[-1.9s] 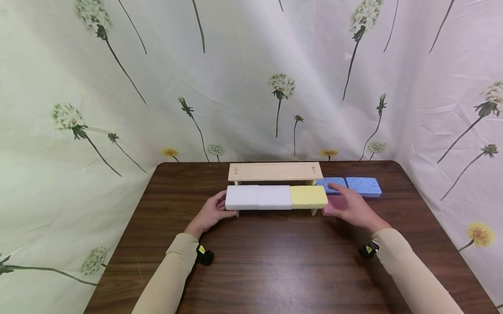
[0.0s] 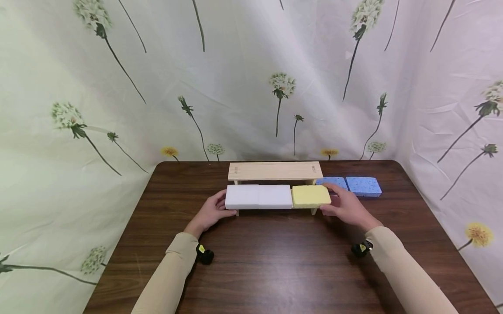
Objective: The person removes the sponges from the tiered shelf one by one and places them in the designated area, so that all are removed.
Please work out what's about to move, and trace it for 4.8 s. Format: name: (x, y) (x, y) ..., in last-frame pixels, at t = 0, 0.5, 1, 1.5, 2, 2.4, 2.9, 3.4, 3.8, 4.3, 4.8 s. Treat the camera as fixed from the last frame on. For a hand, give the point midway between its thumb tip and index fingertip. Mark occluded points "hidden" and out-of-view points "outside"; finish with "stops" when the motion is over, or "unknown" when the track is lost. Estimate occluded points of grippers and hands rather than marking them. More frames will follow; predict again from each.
yellow sponge: (311, 195) (316, 196) (322, 196) (331, 196) (340, 197) (347, 198) (355, 198) (364, 199) (370, 201) (376, 202) (376, 204)
right hand: (311, 195) (315, 195) (321, 195) (331, 194) (340, 196) (347, 198) (354, 198) (365, 199) (370, 202) (377, 203) (377, 206)

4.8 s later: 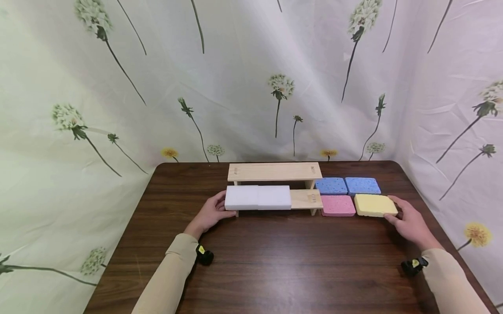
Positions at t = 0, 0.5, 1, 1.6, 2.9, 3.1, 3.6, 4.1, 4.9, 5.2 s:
right hand: (377, 206) (376, 208) (375, 210) (374, 209) (372, 207) (372, 207) (372, 207) (372, 207) (357, 196) (344, 195)

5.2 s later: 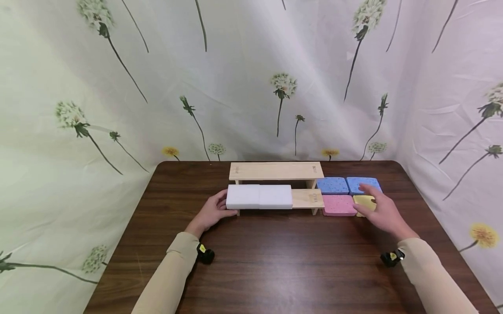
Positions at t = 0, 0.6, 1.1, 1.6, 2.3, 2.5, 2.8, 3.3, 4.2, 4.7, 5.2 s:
white sponge: (276, 196) (276, 196) (276, 196) (276, 196) (276, 196) (276, 196) (276, 196) (276, 196) (282, 198) (288, 201) (301, 203)
right hand: (346, 194) (322, 193) (304, 193) (290, 194) (280, 195) (279, 194) (278, 195) (278, 195) (283, 197) (290, 200) (302, 203)

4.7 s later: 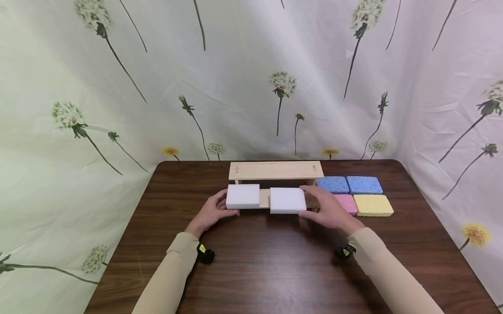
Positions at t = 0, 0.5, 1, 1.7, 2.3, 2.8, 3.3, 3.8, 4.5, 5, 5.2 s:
white sponge: (288, 201) (300, 202) (309, 207) (318, 215) (325, 221) (329, 225) (335, 227) (340, 227) (348, 226) stops
right hand: (290, 200) (302, 203) (310, 207) (319, 214) (325, 220) (329, 224) (336, 226) (341, 226) (348, 226) stops

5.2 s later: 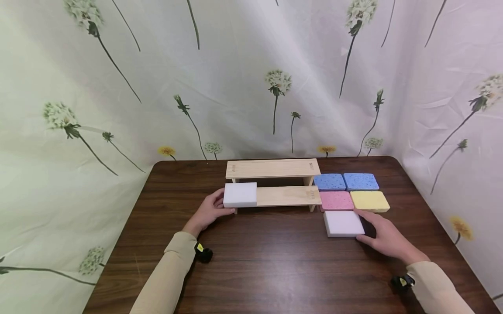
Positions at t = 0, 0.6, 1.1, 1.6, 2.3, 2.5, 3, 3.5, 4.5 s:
right hand: (346, 223) (346, 222) (343, 218) (327, 211) (303, 205) (296, 203) (279, 200) (266, 199) (247, 194)

